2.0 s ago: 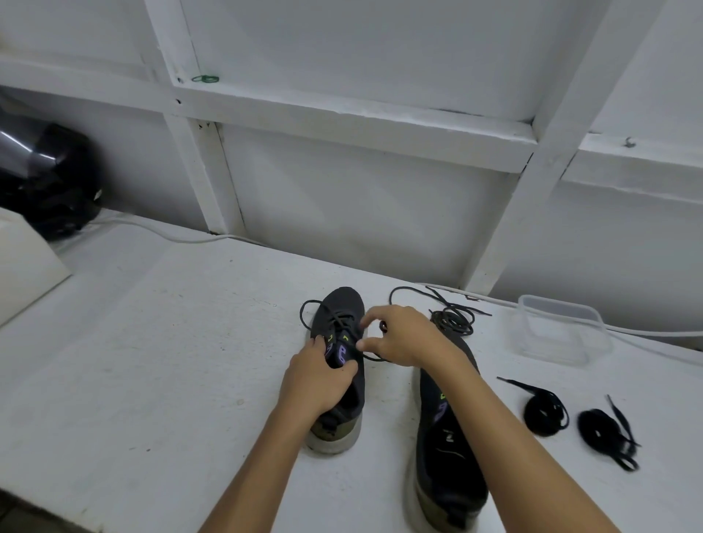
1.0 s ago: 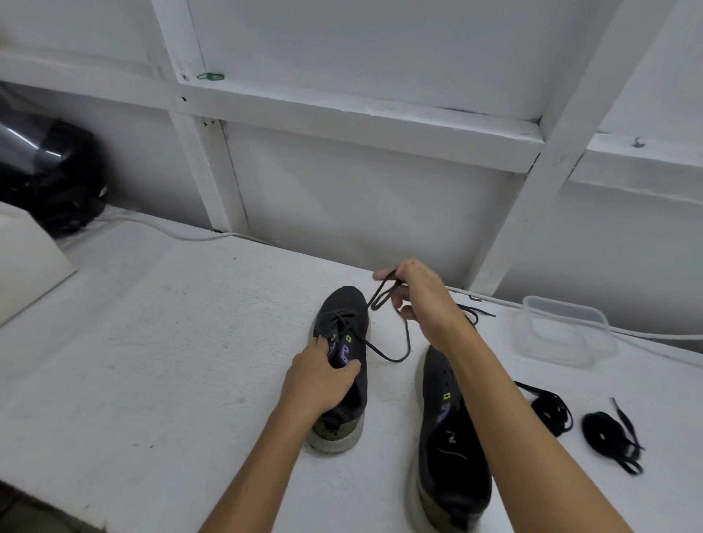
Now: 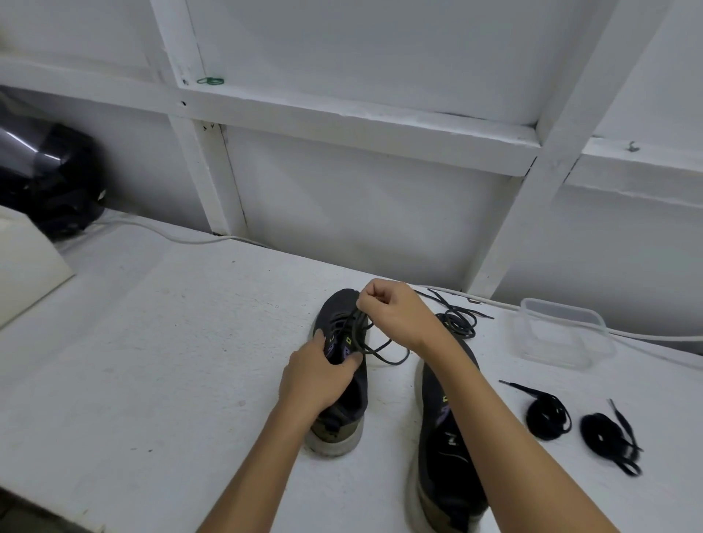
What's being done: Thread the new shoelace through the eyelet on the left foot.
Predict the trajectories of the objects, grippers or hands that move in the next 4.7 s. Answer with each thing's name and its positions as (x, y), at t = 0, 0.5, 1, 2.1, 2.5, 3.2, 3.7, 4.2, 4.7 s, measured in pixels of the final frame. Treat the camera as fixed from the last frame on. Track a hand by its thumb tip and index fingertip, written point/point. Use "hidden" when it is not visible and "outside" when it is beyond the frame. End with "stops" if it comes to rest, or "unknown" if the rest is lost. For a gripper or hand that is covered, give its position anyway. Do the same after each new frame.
long dark grey shoelace: (365, 331) (345, 329) (345, 327) (357, 298) (378, 311) (357, 308) (355, 306) stops
left hand: (358, 351)/(338, 341) (269, 313)/(275, 315) (283, 340)/(288, 328) (315, 277)/(328, 284) (374, 304)/(387, 291) (326, 304)/(318, 282) (340, 332)/(346, 332) (343, 340)/(348, 332) (344, 339)/(348, 332)
right hand: (362, 301)/(364, 312) (379, 294)/(374, 286) (369, 349)/(373, 352) (403, 292)/(403, 309) (379, 297)/(385, 316) (388, 311)/(385, 315) (367, 321)/(361, 323) (362, 331)/(359, 329) (353, 334)/(349, 338)

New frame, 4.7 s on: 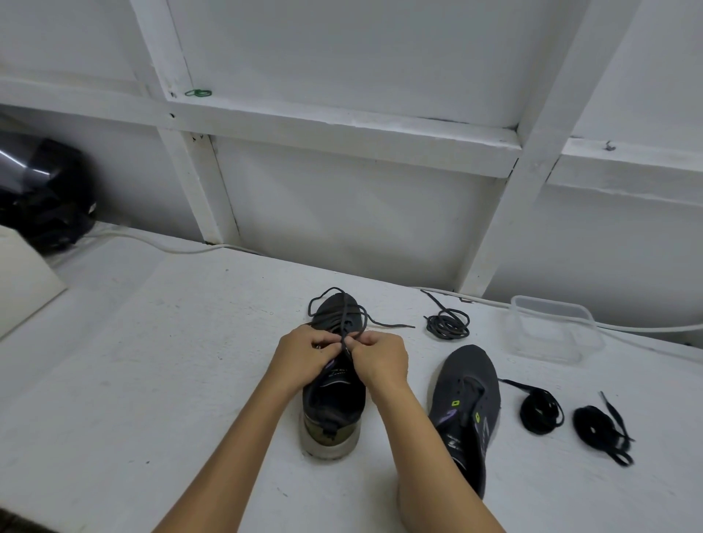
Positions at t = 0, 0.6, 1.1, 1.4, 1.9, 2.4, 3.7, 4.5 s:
long dark grey shoelace: (345, 313) (343, 314) (328, 308) (325, 315) (327, 319) (333, 318) (324, 323) (303, 328)
left hand: (339, 342)/(342, 335) (318, 324)/(323, 329) (297, 301)/(307, 309) (296, 311)/(304, 318) (305, 324)/(306, 336) (322, 331)/(321, 338) (316, 351)/(311, 358) (307, 284)/(309, 290)
right hand: (347, 337)/(343, 341) (346, 335)/(343, 350) (329, 367)/(343, 366) (330, 363)/(333, 351) (319, 356)/(334, 356) (324, 356)/(335, 362) (326, 356)/(333, 365) (327, 322)/(327, 328)

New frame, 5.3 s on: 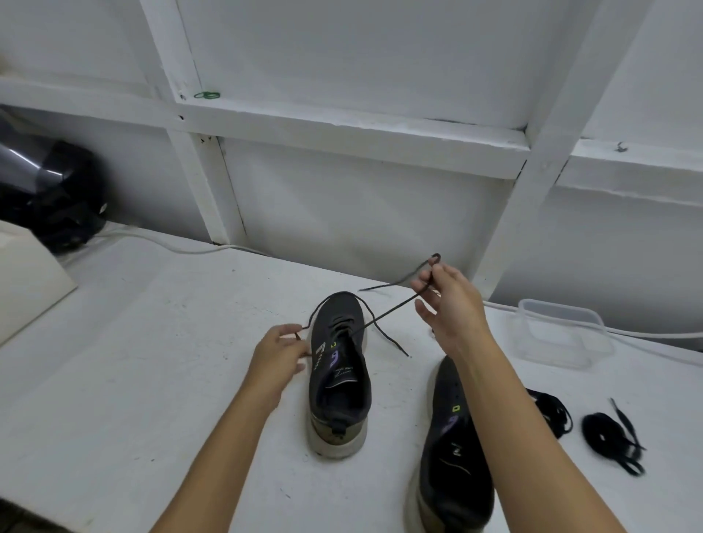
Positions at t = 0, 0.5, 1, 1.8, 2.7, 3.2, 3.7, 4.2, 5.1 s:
long dark grey shoelace: (368, 321) (346, 295) (357, 302) (340, 323) (344, 327) (352, 340) (347, 333) (334, 330) (340, 330)
left hand: (306, 343)/(303, 330) (342, 264)/(363, 256) (336, 290)/(343, 271) (251, 287)/(262, 290) (297, 307)/(302, 316) (312, 306)/(319, 311) (297, 344)/(309, 337) (309, 338)/(313, 333) (323, 344)/(329, 342)
right hand: (433, 266)/(426, 262) (336, 311)/(336, 324) (367, 281)/(355, 284) (458, 336)/(462, 346) (363, 294)/(358, 266) (333, 313)/(327, 304) (362, 287)/(358, 289) (346, 353)/(341, 353) (332, 351)/(330, 358)

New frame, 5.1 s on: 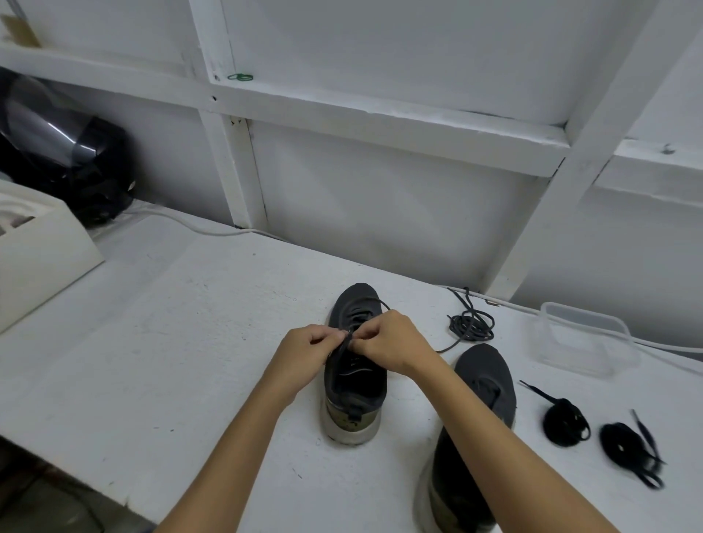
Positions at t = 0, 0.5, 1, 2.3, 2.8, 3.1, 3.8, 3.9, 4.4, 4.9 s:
long dark grey shoelace: (359, 320) (363, 325) (383, 332) (376, 337) (397, 305) (401, 308) (360, 321) (357, 318) (362, 319) (365, 299)
left hand: (342, 332)/(348, 330) (330, 333)/(327, 358) (391, 363)/(363, 346) (368, 354)/(356, 344) (368, 353)/(353, 336) (365, 312)/(368, 315) (303, 299)/(295, 286) (298, 310)/(289, 299) (311, 309)/(317, 297) (311, 289)/(311, 295)
right hand: (351, 340)/(348, 346) (375, 309)/(371, 320) (383, 279)/(376, 293) (377, 335)/(381, 346) (432, 219)/(427, 226) (424, 221)/(419, 226) (388, 329)/(387, 328) (376, 351)/(377, 350) (410, 296)/(404, 304) (429, 289)/(433, 302)

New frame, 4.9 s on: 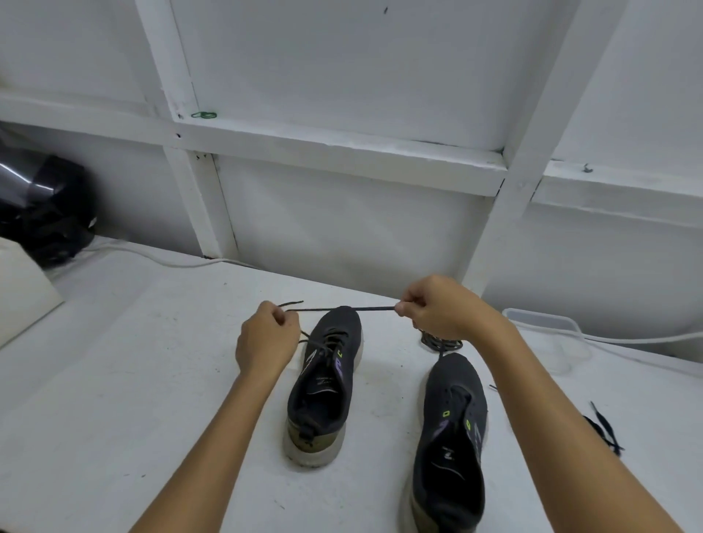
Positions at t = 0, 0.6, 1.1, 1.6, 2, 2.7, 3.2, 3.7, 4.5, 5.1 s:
dark grey sneaker with partial lacing: (326, 386) (326, 386) (326, 386) (330, 384) (341, 381) stops
long dark grey shoelace: (337, 320) (330, 318) (339, 328) (331, 334) (334, 325) (312, 322) (335, 332) (338, 335) (338, 345) (323, 339)
left hand: (284, 315)/(284, 320) (279, 292)/(285, 301) (320, 347)/(333, 341) (338, 364)/(346, 356) (352, 362)/(351, 352) (348, 354)/(349, 345) (338, 343)/(348, 333) (320, 332)/(334, 339) (333, 369)/(330, 373) (321, 292)/(330, 306)
right hand: (397, 305)/(401, 317) (396, 315)/(387, 327) (376, 334)/(373, 338) (355, 351)/(355, 347) (365, 349)/(364, 344) (357, 347)/(349, 354) (382, 358)/(385, 380) (326, 380)/(352, 370) (334, 376)/(361, 374) (330, 366)/(347, 331)

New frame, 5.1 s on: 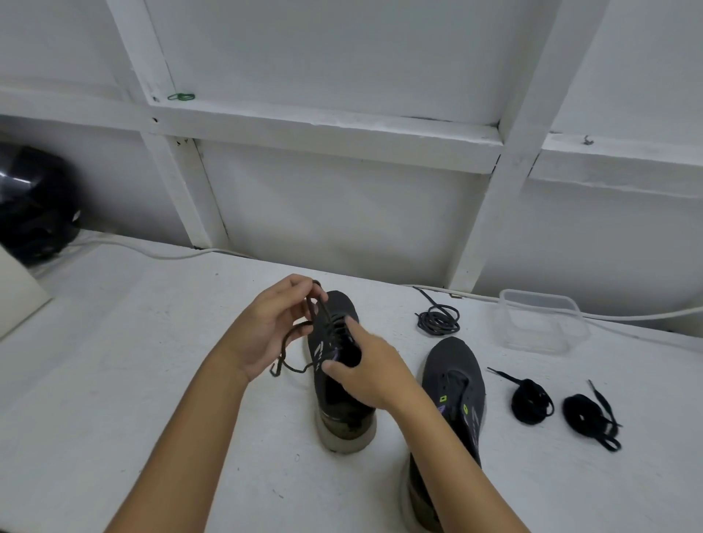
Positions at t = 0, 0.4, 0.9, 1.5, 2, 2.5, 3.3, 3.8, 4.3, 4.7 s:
long dark grey shoelace: (313, 330) (348, 323) (353, 325) (346, 326) (340, 321) (349, 309) (344, 328) (345, 331) (339, 318) (331, 331)
left hand: (309, 281)/(319, 295) (291, 307)/(292, 306) (321, 344)/(304, 330) (321, 320)/(328, 316) (316, 290)/(341, 282) (336, 322)/(333, 289) (282, 273)/(281, 284) (290, 312)/(293, 323) (282, 320)/(290, 338) (305, 323)/(315, 337)
right hand: (324, 355)/(341, 319) (380, 268)/(364, 282) (386, 267)/(383, 265) (381, 293)/(375, 296) (337, 311)/(341, 320) (350, 295)/(349, 291) (451, 241)/(439, 240) (393, 312)/(403, 299) (385, 296)/(374, 293) (333, 313)/(330, 318)

